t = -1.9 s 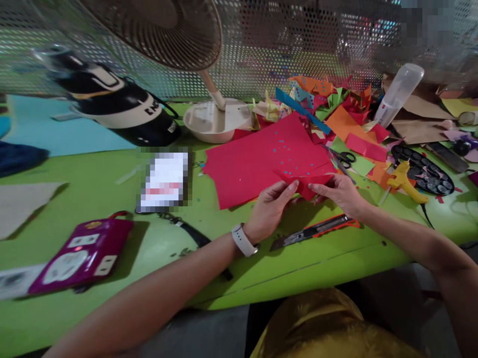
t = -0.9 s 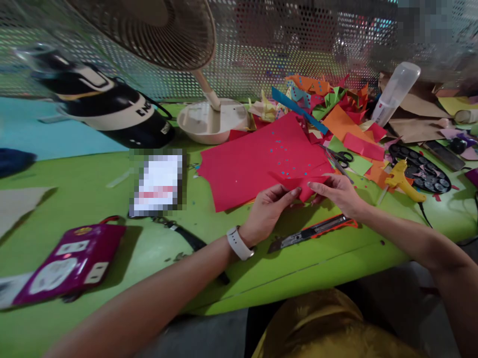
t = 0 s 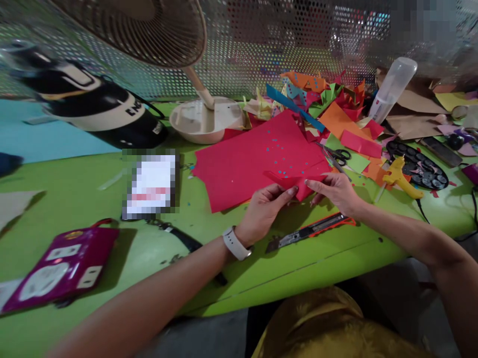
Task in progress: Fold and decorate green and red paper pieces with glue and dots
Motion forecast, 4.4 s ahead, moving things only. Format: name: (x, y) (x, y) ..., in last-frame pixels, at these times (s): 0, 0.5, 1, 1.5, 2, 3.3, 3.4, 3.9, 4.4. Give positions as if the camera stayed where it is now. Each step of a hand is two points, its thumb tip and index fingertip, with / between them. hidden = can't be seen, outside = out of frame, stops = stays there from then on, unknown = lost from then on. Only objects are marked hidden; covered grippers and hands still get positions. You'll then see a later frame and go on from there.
small folded red paper: (300, 187) (301, 186) (299, 188) (296, 187) (296, 185) (299, 186) (299, 186) (304, 173) (303, 174)
left hand: (299, 190)/(292, 198) (299, 190)/(292, 199) (305, 196)/(300, 196) (305, 196)/(302, 197) (302, 192)/(301, 197) (302, 203)/(300, 185) (301, 203)/(299, 179) (290, 184)/(292, 182) (290, 187)/(288, 185)
right hand: (304, 182)/(306, 190) (304, 182)/(309, 190) (303, 185)/(305, 191) (303, 185)/(305, 192) (313, 168)/(319, 187) (309, 173)/(318, 196) (306, 179)/(316, 196) (306, 182)/(316, 191) (306, 180)/(323, 188)

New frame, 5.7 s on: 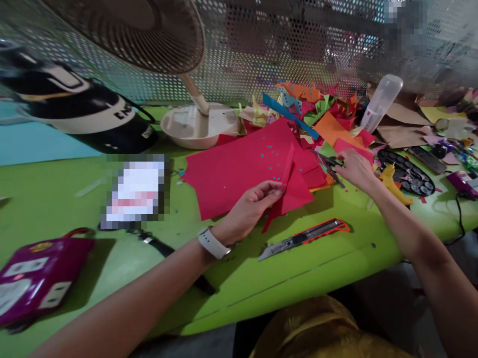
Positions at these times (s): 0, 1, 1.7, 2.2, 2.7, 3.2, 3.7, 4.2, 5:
small folded red paper: (291, 187) (291, 188) (282, 180) (271, 179) (269, 189) (268, 186) (269, 185) (271, 185) (273, 185)
black-handled scissors: (332, 163) (334, 163) (342, 162) (315, 196) (323, 208) (327, 207) (326, 205) (321, 205) (322, 205)
left hand: (287, 192)/(284, 188) (287, 192)/(283, 187) (282, 184)/(277, 182) (270, 185)/(266, 182) (265, 191)/(264, 183) (263, 190)/(262, 186) (263, 189)/(261, 185) (265, 190)/(263, 185) (268, 189)/(265, 184)
right hand: (338, 167)/(337, 160) (341, 169)/(344, 163) (342, 173)/(344, 168) (314, 209)/(326, 203) (321, 223)/(334, 214) (328, 218)/(335, 214) (325, 218)/(332, 211) (320, 218)/(330, 210) (319, 218)/(330, 209)

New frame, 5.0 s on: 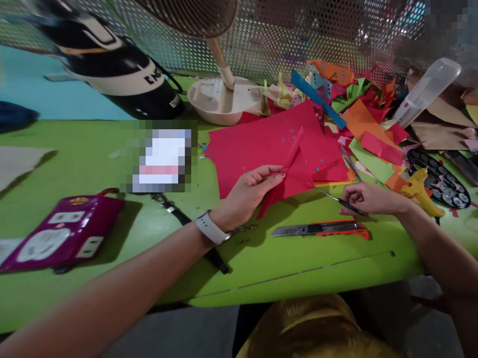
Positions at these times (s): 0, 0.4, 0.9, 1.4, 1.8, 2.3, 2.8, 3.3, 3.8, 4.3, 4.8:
small folded red paper: (294, 173) (294, 174) (295, 174) (295, 174) (295, 174) (295, 174) (296, 174) (296, 175) (300, 180) (303, 182) (304, 183)
black-handled scissors: (341, 202) (341, 201) (340, 201) (340, 201) (343, 201) (342, 200) (340, 202) (341, 202) (334, 199) stops
left hand: (288, 177)/(285, 171) (289, 178)/(287, 172) (289, 178)/(287, 172) (290, 178)/(287, 173) (288, 177)/(287, 172) (287, 177)/(287, 171) (287, 178)/(287, 172) (287, 178)/(288, 172) (292, 182)/(292, 175) (294, 185)/(295, 178) (296, 186)/(296, 180)

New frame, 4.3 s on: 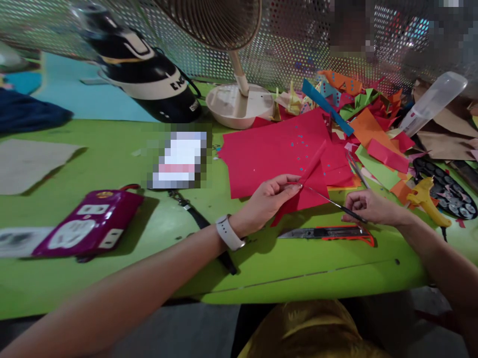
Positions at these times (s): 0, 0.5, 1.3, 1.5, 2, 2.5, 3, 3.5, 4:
small folded red paper: (310, 186) (311, 187) (311, 186) (309, 186) (312, 188) (311, 193) (316, 199) (317, 201) (312, 207)
black-handled scissors: (337, 205) (336, 205) (338, 205) (360, 197) (365, 173) (367, 176) stops
left hand: (302, 188)/(302, 182) (305, 189)/(303, 183) (303, 188)/(302, 183) (302, 187)/(302, 180) (307, 194)/(305, 182) (307, 191)/(308, 182) (311, 195)/(312, 187) (312, 197)/(313, 189) (309, 201)/(315, 193)
right hand: (338, 224)/(350, 215) (337, 225)/(349, 215) (338, 222)/(350, 215) (352, 204)/(360, 202) (369, 178)/(380, 182) (373, 183)/(381, 183) (333, 207)/(320, 204) (334, 206)/(322, 204) (324, 207)/(319, 208)

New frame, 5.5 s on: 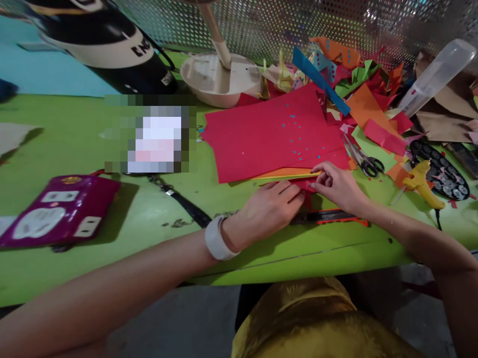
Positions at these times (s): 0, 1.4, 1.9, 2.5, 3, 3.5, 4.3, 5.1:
right hand: (310, 186)/(311, 176) (310, 182)/(309, 177) (310, 182)/(309, 176) (314, 189)/(320, 187) (323, 191)/(324, 185) (317, 190)/(324, 188) (312, 190)/(323, 188) (308, 197)/(321, 187)

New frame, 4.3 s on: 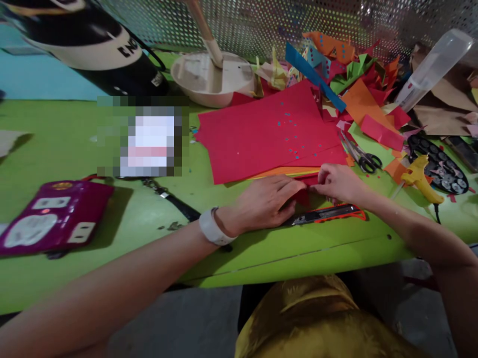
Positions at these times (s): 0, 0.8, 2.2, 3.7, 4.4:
left hand: (295, 200)/(305, 189) (295, 202)/(296, 185) (298, 196)/(304, 189) (294, 192)/(309, 189) (291, 201)/(310, 194)
right hand: (310, 188)/(321, 186) (306, 196)/(319, 185) (312, 191)/(309, 190) (323, 185)/(319, 188) (324, 185)/(320, 187)

